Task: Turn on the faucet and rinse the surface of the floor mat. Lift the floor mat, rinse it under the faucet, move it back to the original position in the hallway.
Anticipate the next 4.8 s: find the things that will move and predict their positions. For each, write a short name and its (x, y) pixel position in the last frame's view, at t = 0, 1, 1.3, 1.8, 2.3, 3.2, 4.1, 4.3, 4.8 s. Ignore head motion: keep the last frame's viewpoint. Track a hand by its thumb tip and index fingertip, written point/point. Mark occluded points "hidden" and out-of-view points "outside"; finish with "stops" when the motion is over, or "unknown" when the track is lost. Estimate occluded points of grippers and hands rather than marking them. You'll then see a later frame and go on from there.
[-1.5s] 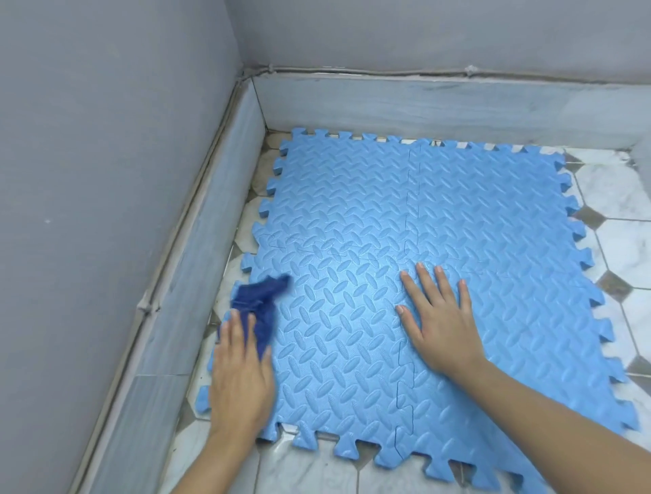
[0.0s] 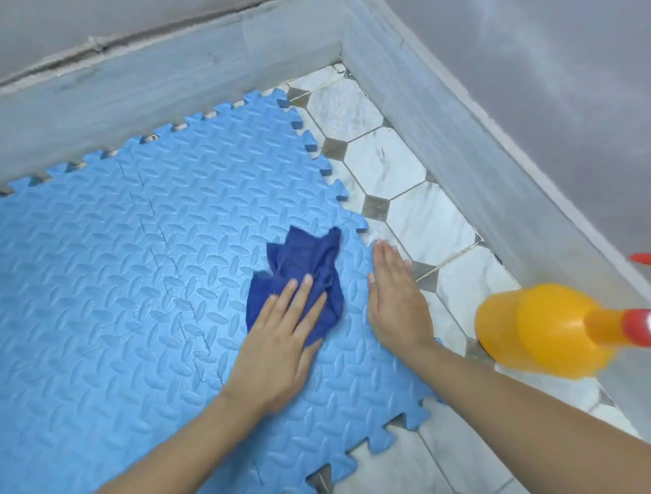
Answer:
blue foam floor mat: (175, 275) (175, 275) (175, 275) (175, 275) (175, 275) (175, 275) (175, 282) (122, 238) outside
dark blue cloth: (297, 283) (216, 325) (338, 371) (223, 341) (543, 465) outside hidden hidden hidden
left hand: (315, 341)/(318, 296) (253, 374)/(242, 328) (331, 441)/(341, 384) (203, 404)/(219, 361) (541, 483)/(543, 447) (283, 320)/(261, 258) outside outside outside
right hand: (376, 273)/(380, 244) (416, 318)/(407, 286) (413, 315)/(405, 282) (429, 345)/(435, 304) (619, 484)/(642, 442) (384, 298)/(415, 244) (307, 127)/(332, 146) (318, 29)/(351, 29) outside

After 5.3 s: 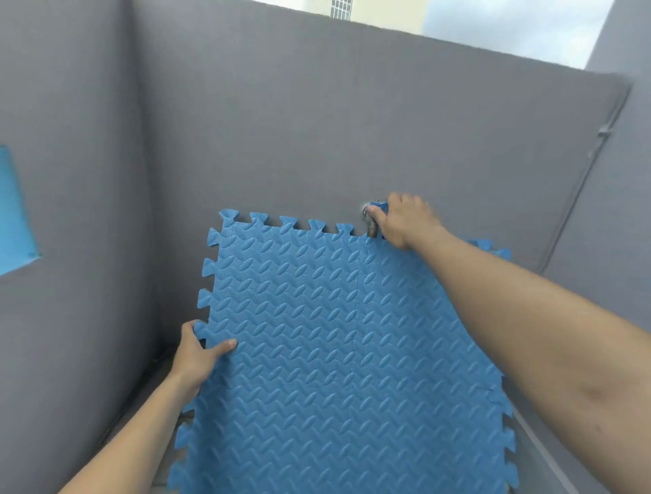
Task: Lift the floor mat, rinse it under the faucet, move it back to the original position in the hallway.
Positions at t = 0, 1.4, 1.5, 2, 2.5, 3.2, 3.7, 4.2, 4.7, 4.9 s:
blue foam floor mat: (356, 372) (382, 403) (359, 400) (306, 392) (350, 419) (348, 419) (354, 426) (345, 441) stops
left hand: (237, 341)/(207, 324) (280, 346)/(251, 330) (256, 345)/(225, 328) (178, 351)/(140, 336) (231, 362)/(200, 346) (232, 357)/(197, 343) (236, 362)/(201, 345) (228, 374)/(189, 355) stops
right hand: (372, 204)/(393, 206) (374, 206)/(399, 205) (375, 207)/(399, 204) (387, 234)/(413, 206) outside (339, 423)/(338, 386) (336, 333)/(340, 299) (413, 264)/(413, 206) (406, 266)/(407, 208) (443, 310)/(474, 269)

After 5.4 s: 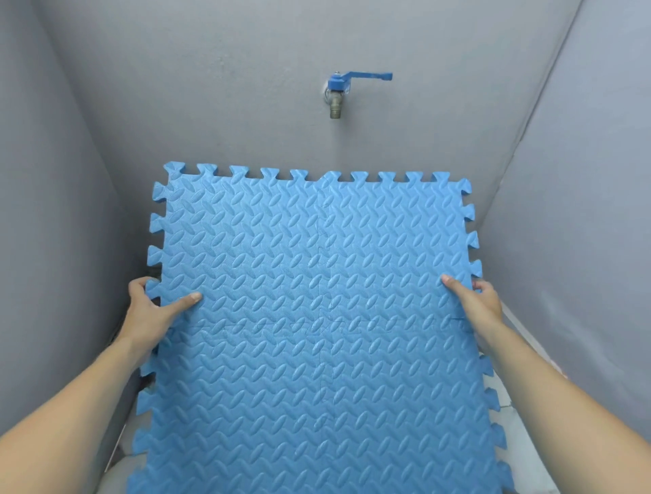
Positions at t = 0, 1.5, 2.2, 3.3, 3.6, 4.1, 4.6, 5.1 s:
blue foam floor mat: (321, 328) (313, 314) (283, 158) hidden hidden hidden hidden hidden
left hand: (201, 295)/(162, 278) (153, 294)/(88, 277) unknown
right hand: (441, 277)/(453, 282) (479, 238)/(511, 239) unknown

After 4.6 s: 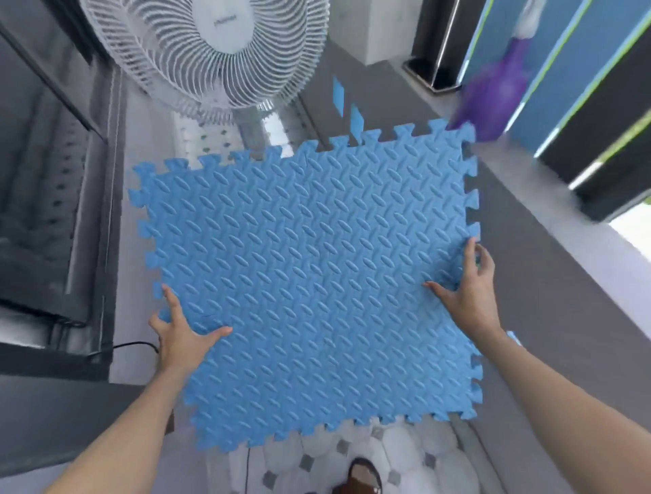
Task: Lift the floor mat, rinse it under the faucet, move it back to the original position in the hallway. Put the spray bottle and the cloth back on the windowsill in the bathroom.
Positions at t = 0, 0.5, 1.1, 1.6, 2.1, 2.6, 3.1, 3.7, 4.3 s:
blue foam floor mat: (323, 295) (326, 333) (344, 358) (332, 362) (332, 362) (332, 362) (332, 362) hidden hidden
left hand: (231, 326)/(162, 283) (271, 361)/(235, 332) (292, 381)/(268, 359) (301, 364)/(290, 347) (328, 347)/(324, 321) (462, 417)/(470, 369) outside outside outside
right hand: (427, 281)/(476, 235) (379, 331)/(397, 297) (374, 357)/(386, 322) (373, 364)/(388, 347) (415, 373)/(437, 359) outside unknown

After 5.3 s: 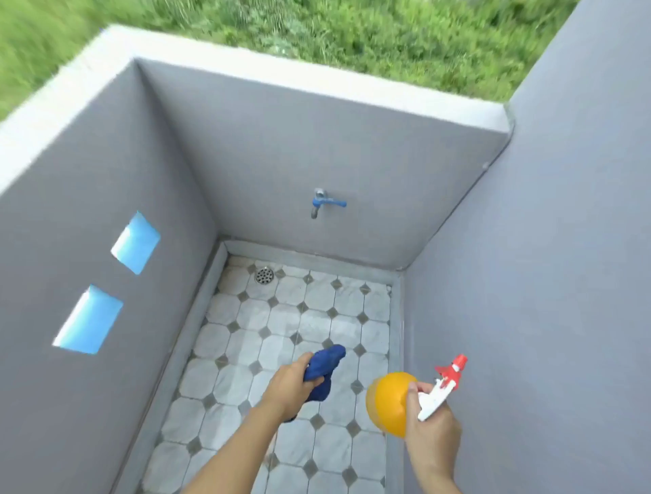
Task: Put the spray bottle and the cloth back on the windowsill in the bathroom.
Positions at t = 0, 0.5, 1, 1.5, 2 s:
dark blue cloth: (321, 372) (291, 124) (317, 26) (328, 56) (317, 67)
orange spray bottle: (399, 403) (443, 220) (428, 66) (400, 32) (398, 45)
left hand: (317, 378)/(317, 370) (300, 102)/(289, 106) outside/(326, 13) (318, 26)/(319, 40) (314, 49)/(309, 56)
right hand: (411, 387)/(407, 390) (477, 142)/(461, 164) outside/(434, 8) outside outside/(414, 6)

